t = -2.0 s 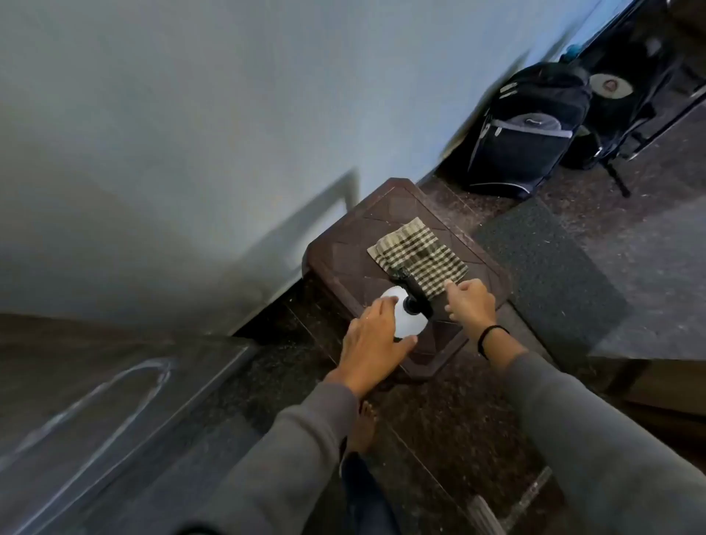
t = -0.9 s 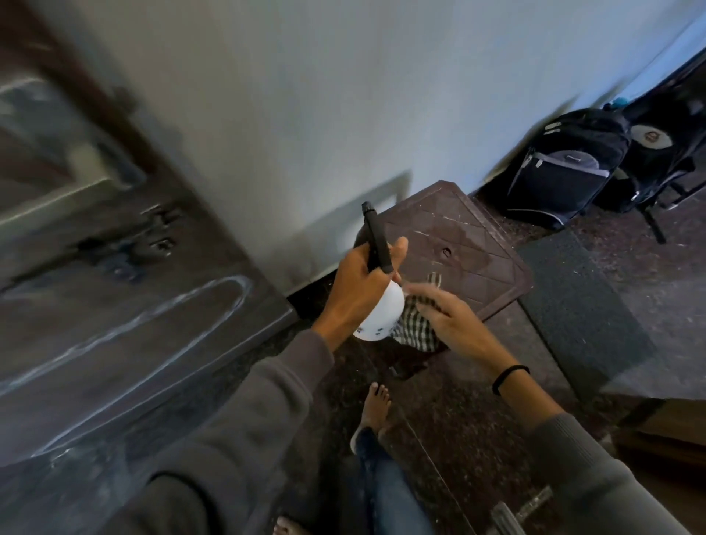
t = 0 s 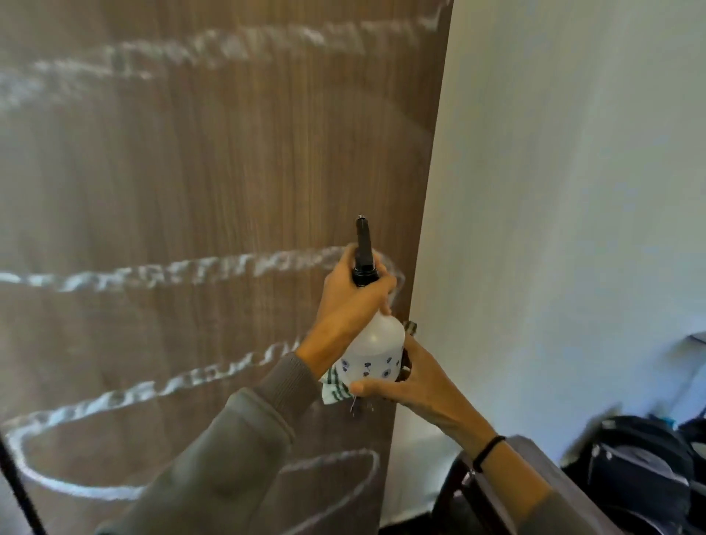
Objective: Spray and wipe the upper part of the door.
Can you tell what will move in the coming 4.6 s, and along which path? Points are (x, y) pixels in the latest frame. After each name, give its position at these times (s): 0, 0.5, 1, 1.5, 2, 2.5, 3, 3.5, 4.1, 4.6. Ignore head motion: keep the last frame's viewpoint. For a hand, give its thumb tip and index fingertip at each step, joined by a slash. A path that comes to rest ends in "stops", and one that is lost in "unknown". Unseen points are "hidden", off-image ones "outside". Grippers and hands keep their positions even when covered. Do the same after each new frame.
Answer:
white spray bottle with black nozzle: (372, 329) (238, 184) (154, 104) (132, 86) (62, 13) outside outside outside outside outside
checkered cloth: (336, 386) (332, 167) (275, 114) (248, 99) outside outside outside outside outside outside
left hand: (386, 287)/(380, 273) (263, 122)/(252, 115) (181, 42)/(176, 34) (161, 22)/(142, 14) outside outside outside outside outside outside
right hand: (355, 386)/(368, 329) (322, 136)/(333, 70) (246, 74)/(272, 24) (211, 24)/(229, 42) outside outside outside outside outside outside

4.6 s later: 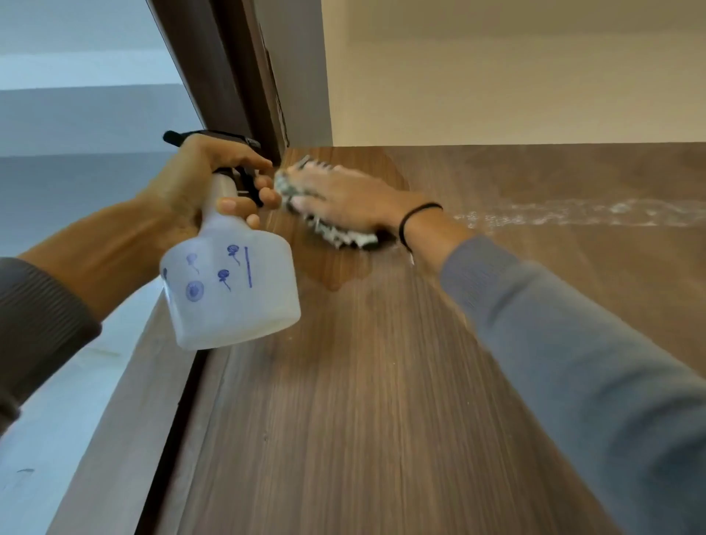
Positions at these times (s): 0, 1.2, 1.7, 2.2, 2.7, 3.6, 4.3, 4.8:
white spray bottle with black nozzle: (227, 256) (321, 289) (370, 270) (346, 288) (339, 287) (450, 279) (551, 289) (542, 290)
checkered cloth: (325, 205) (499, 221) (449, 181) (360, 171) (468, 181) (547, 315) (679, 159) (567, 191)
left hand: (274, 167)/(261, 182) (380, 197)/(367, 205) (408, 190)/(402, 196) (370, 213)/(371, 219) (362, 218)/(356, 223) (501, 187)/(491, 196) (578, 212)/(582, 206) (571, 209)/(573, 217)
right hand: (295, 197)/(285, 180) (485, 190)/(480, 155) (437, 162)/(431, 148) (340, 180)/(334, 161) (447, 166)/(445, 156) (524, 297)/(489, 257) (694, 117)/(679, 95) (554, 174)/(537, 155)

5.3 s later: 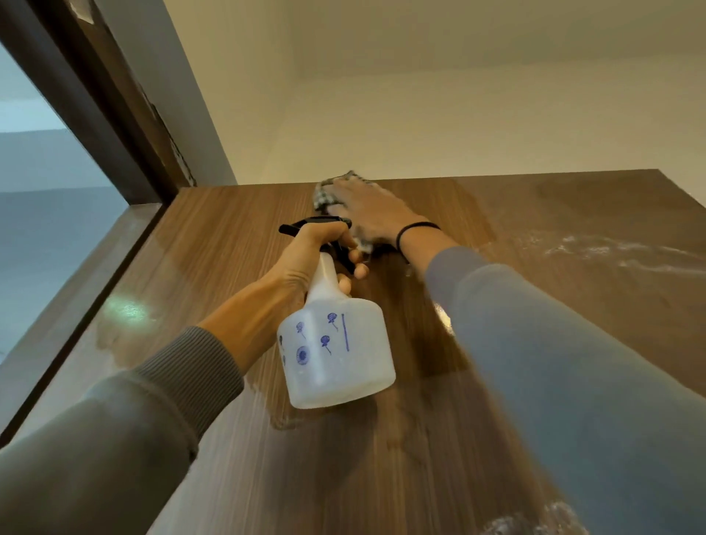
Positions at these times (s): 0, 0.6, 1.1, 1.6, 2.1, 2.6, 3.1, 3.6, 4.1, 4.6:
white spray bottle with black nozzle: (331, 322) (330, 320) (333, 324) (330, 326) (328, 327) (321, 350) (413, 333) (522, 313) (473, 297) (470, 298)
checkered cloth: (347, 206) (395, 276) (429, 306) (491, 307) (433, 277) (412, 306) (580, 282) (636, 180) (553, 216) (467, 206)
left hand: (350, 240)/(349, 250) (354, 231)/(350, 245) (363, 238)/(356, 246) (357, 244)/(347, 250) (362, 242)/(353, 250) (360, 260)/(349, 276) (449, 242)/(441, 253) (544, 245)/(536, 237) (496, 223)/(494, 226) (501, 224)/(502, 230)
right hand: (335, 208)/(327, 188) (351, 273)/(339, 244) (390, 296)/(374, 258) (461, 290)/(448, 253) (391, 265)/(390, 235) (362, 298)/(356, 258) (562, 257)/(541, 221) (636, 145)/(617, 130) (538, 199)/(526, 181) (457, 206)/(438, 186)

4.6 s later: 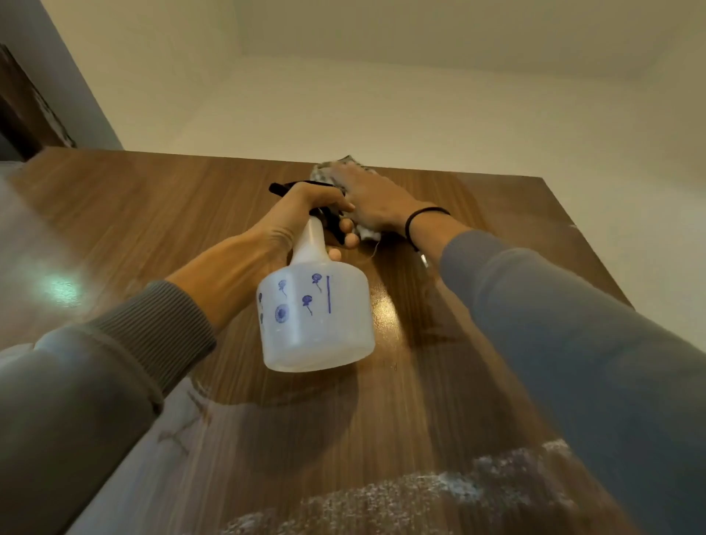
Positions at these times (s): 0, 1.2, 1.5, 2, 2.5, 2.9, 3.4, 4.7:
white spray bottle with black nozzle: (314, 287) (302, 289) (306, 288) (322, 292) (379, 318) (448, 320) (428, 284) (433, 285)
checkered cloth: (351, 195) (373, 257) (383, 270) (432, 334) (545, 260) (566, 212) (529, 224) (530, 216)
left hand: (351, 212)/(352, 218) (329, 214)/(326, 225) (332, 215)/(325, 225) (355, 217)/(346, 228) (424, 234)/(414, 245) (486, 249)/(478, 249) (458, 215)/(451, 220) (464, 221)/(457, 226)
right hand: (338, 194)/(325, 172) (334, 249)/(323, 222) (345, 259)/(338, 226) (403, 329)/(367, 283) (542, 229)/(526, 198) (577, 175)/(556, 161) (519, 207)/(512, 192) (530, 198)/(548, 188)

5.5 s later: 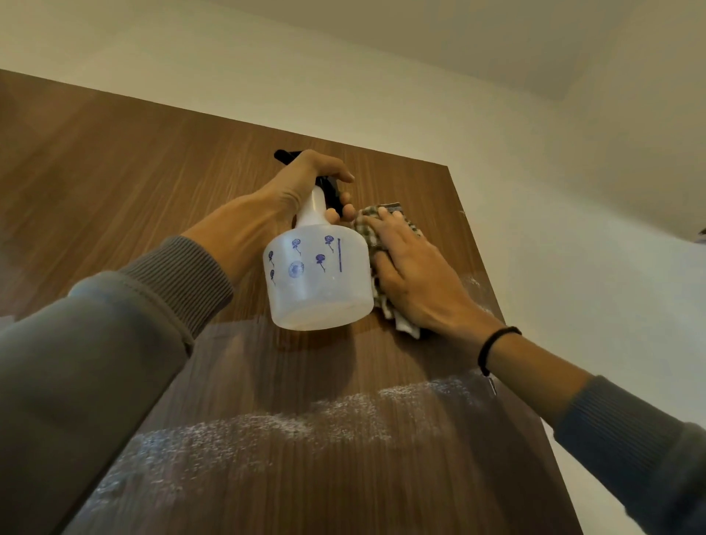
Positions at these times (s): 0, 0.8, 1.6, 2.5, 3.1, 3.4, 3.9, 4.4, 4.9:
white spray bottle with black nozzle: (317, 249) (320, 252) (316, 254) (303, 254) (309, 256) (310, 259) (238, 254) (143, 307) (2, 283)
checkered cloth: (390, 267) (452, 263) (380, 225) (431, 197) (402, 260) (419, 241) (401, 230) (367, 226) (280, 216)
left hand: (352, 185)/(344, 190) (350, 185)/(344, 190) (342, 185)/(338, 192) (331, 183)/(323, 189) (335, 186)/(328, 192) (337, 190)/(330, 196) (287, 184)/(277, 189) (220, 214)/(201, 227) (95, 178)/(72, 198)
right hand: (373, 243)/(366, 214) (453, 239)/(454, 231) (366, 202)/(355, 184) (429, 176)/(439, 176) (388, 237)/(393, 217) (407, 213)/(410, 209) (382, 214)/(395, 197) (348, 206)/(359, 192) (258, 194)/(269, 171)

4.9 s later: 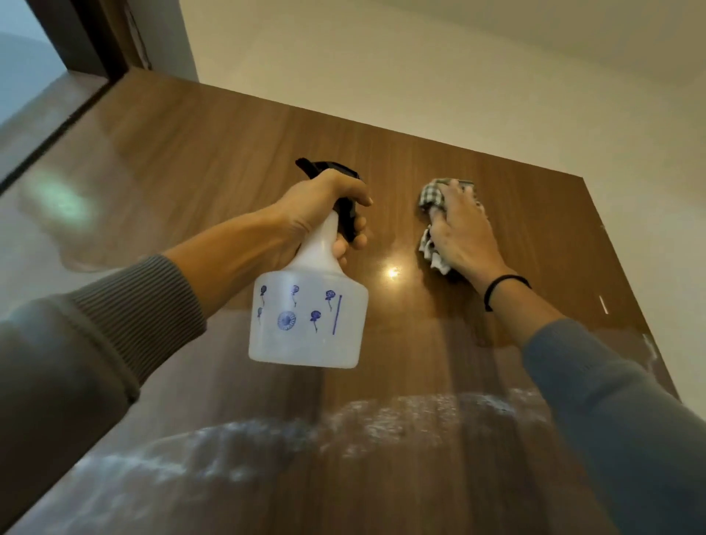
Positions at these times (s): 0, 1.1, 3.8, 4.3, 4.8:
white spray bottle with black nozzle: (312, 281) (36, 289) hidden hidden outside
checkered cloth: (446, 226) (291, 193) hidden hidden (190, 329)
left hand: (370, 207)/(361, 224) (128, 182)/(98, 209) unknown
right hand: (433, 208)/(436, 185) (270, 174)/(283, 154) unknown

